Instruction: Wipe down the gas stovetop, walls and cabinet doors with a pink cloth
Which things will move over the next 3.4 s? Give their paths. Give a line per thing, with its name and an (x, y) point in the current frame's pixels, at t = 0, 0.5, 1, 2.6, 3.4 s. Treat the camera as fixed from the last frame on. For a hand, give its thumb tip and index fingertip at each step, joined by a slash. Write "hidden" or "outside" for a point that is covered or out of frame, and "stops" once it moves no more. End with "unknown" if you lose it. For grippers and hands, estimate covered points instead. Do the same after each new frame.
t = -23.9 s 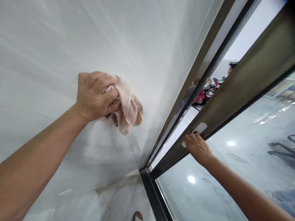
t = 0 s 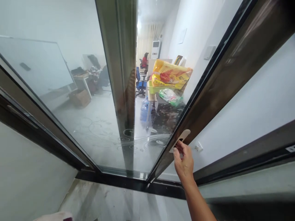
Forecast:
bronze-framed sliding glass door: (173, 86) (152, 90) (152, 90) hidden hidden
right hand: (175, 149)/(176, 141) (135, 172)/(131, 168) outside unknown

